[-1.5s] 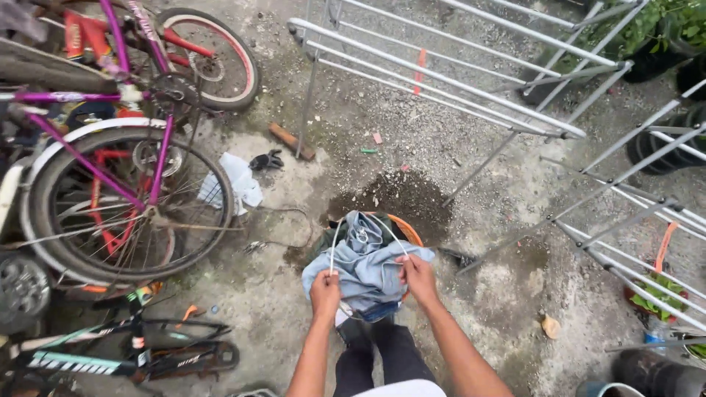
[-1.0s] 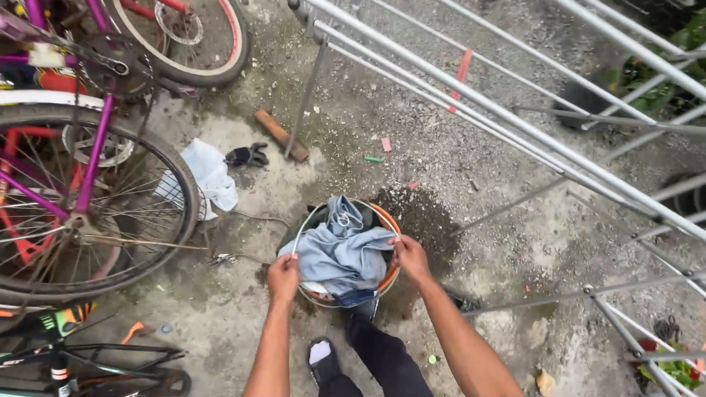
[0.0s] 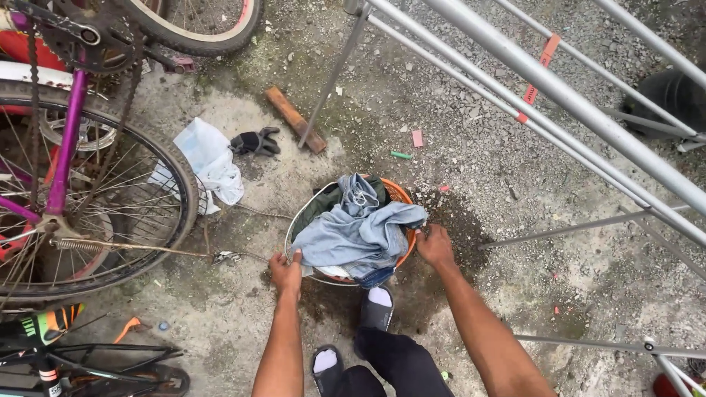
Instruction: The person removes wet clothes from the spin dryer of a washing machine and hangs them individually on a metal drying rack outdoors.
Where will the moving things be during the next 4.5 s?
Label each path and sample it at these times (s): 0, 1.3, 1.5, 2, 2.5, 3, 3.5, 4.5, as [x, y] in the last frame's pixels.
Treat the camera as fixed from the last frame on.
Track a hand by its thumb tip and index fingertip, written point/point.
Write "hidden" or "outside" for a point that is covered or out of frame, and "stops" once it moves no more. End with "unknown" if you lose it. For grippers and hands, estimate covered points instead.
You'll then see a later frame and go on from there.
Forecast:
inside-out blue jeans: [356, 233] [375, 247] [405, 299] outside hidden hidden hidden hidden
left hand: [299, 249]/[280, 253] [348, 266]/[340, 267] [356, 290]/[351, 299] unknown
right hand: [415, 230]/[427, 226] [403, 287]/[403, 287] [444, 320]/[439, 305] outside unknown

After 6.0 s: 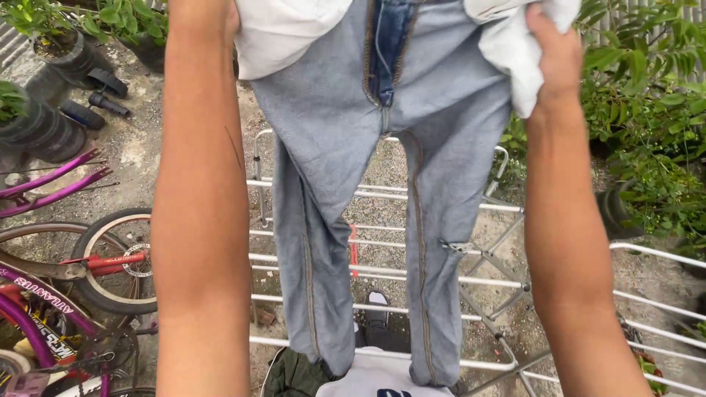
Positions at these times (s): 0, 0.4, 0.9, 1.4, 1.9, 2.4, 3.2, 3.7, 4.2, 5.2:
inside-out blue jeans: [381, 127] [361, 138] [360, 161] [355, 183] [355, 194] [357, 198] [356, 199] [356, 200] [352, 193] [346, 166]
left hand: outside/[228, 7] [276, 1]/[269, 30] [302, 94]/[295, 85] [307, 184]/[277, 168] [306, 276]/[275, 265] [300, 308]/[275, 304] [305, 313]/[296, 313] [305, 312]/[299, 317] [302, 256]/[281, 281] [337, 155]/[313, 144]
right hand: [526, 15]/[520, 13] [429, 65]/[421, 75] [397, 112]/[402, 116] [413, 175]/[422, 166] [423, 295]/[433, 286] [426, 330]/[442, 321] [424, 316]/[424, 322] [423, 316]/[427, 329] [434, 247]/[439, 262] [361, 141]/[363, 148]

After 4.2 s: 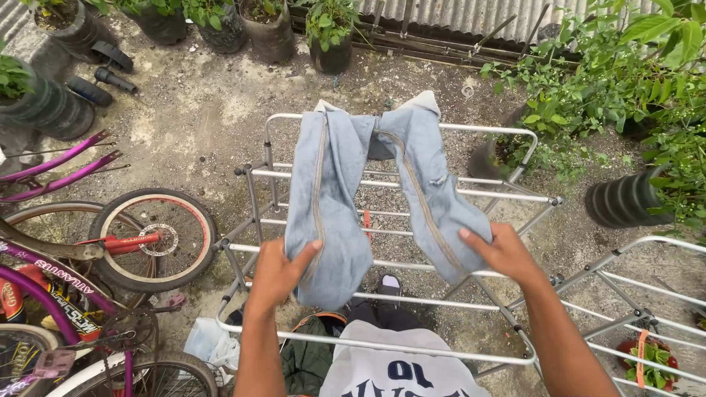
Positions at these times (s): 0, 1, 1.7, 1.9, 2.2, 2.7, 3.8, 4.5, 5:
inside-out blue jeans: [375, 176] [365, 152] [368, 151] [369, 150] [369, 149] [367, 145] [345, 139] [338, 137] [341, 143]
left hand: [322, 242]/[301, 268] [355, 133]/[329, 120] [315, 156]/[316, 157] [302, 157]/[304, 157] [308, 173]/[305, 167] [317, 127]/[305, 124] [272, 141]/[266, 142] [256, 132]/[255, 132] [273, 138]/[268, 131]
right hand: [459, 234]/[464, 250] [381, 118]/[382, 125] [387, 177]/[393, 182] [385, 170]/[390, 174] [378, 180]/[385, 184] [428, 130]/[445, 132] [409, 137]/[415, 137] [404, 137]/[407, 136] [420, 155]/[426, 144]

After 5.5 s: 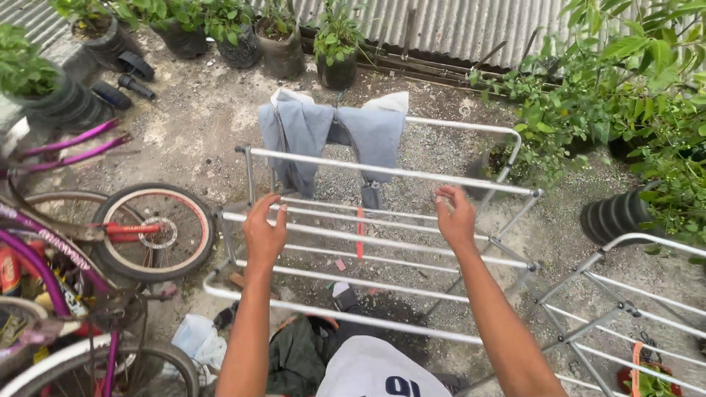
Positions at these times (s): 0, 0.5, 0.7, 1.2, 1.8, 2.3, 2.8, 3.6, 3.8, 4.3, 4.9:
olive green jacket: [298, 353] [298, 353] [298, 353] [298, 353] [298, 353] [305, 355] [305, 365] [351, 304] [377, 286] [466, 188] [492, 175]
left hand: [283, 209]/[280, 199] [306, 362]/[304, 355] outside/[298, 392] outside [283, 383]/[280, 372] [273, 389]/[279, 383] outside [278, 309]/[272, 310] [302, 267]/[294, 268] [342, 159]/[330, 132] [436, 159]/[429, 133]
right hand: [438, 200]/[439, 188] [441, 322]/[439, 310] [418, 349]/[414, 339] [350, 374]/[346, 363] [320, 358]/[318, 353] [322, 362]/[321, 355] [334, 396]/[335, 385] [434, 365]/[437, 320] [483, 335]/[484, 314] [634, 173]/[648, 162] [566, 91]/[572, 80]

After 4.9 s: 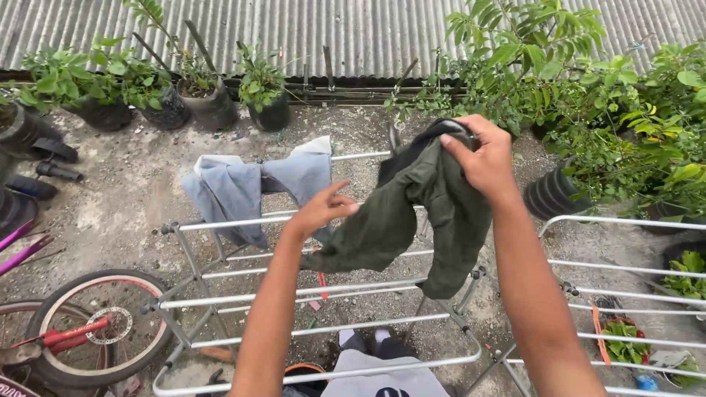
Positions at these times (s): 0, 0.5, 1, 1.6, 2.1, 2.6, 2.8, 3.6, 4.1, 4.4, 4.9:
olive green jacket: [414, 210] [424, 200] [426, 191] [389, 150] [371, 150] [368, 173] [368, 169] [369, 160] [376, 166] [371, 167] [369, 169]
left hand: [356, 209]/[348, 181] [369, 225]/[372, 205] [388, 214]/[386, 191] [326, 137]/[310, 125] [321, 108]/[311, 92] [310, 171]/[284, 160] [312, 191]/[273, 182] [316, 145]/[301, 133] [344, 189]/[337, 170] [340, 195]/[334, 199] [323, 211]/[321, 211]
right hand: [445, 136]/[446, 126] [436, 133]/[433, 123] [445, 124]/[443, 115] [483, 93]/[483, 67] [435, 88]/[430, 76] [428, 174]/[445, 179] [419, 202]/[437, 188] [440, 121]/[445, 113] [399, 189]/[405, 181] [406, 173]/[401, 169] [405, 194]/[402, 194]

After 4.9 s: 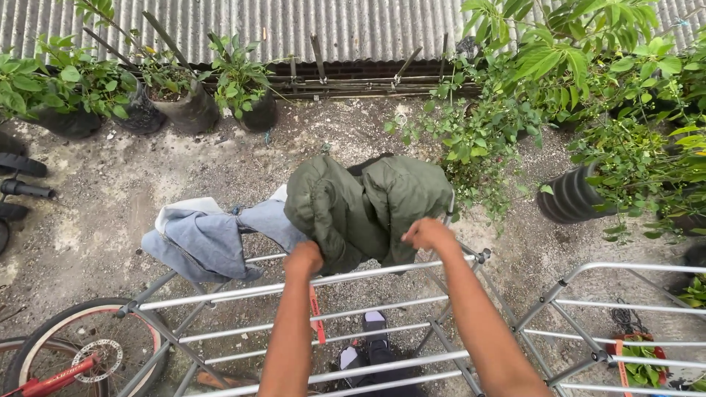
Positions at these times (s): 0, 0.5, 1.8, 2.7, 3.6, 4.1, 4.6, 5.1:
left hand: [315, 260]/[312, 256] [316, 196]/[287, 205] [318, 210]/[328, 182] [332, 231]/[302, 197] [309, 342]/[294, 320] outside outside outside
right hand: [410, 244]/[406, 241] [430, 189]/[447, 189] [394, 198]/[385, 186] [412, 210]/[425, 177] [410, 310]/[419, 281] outside outside outside

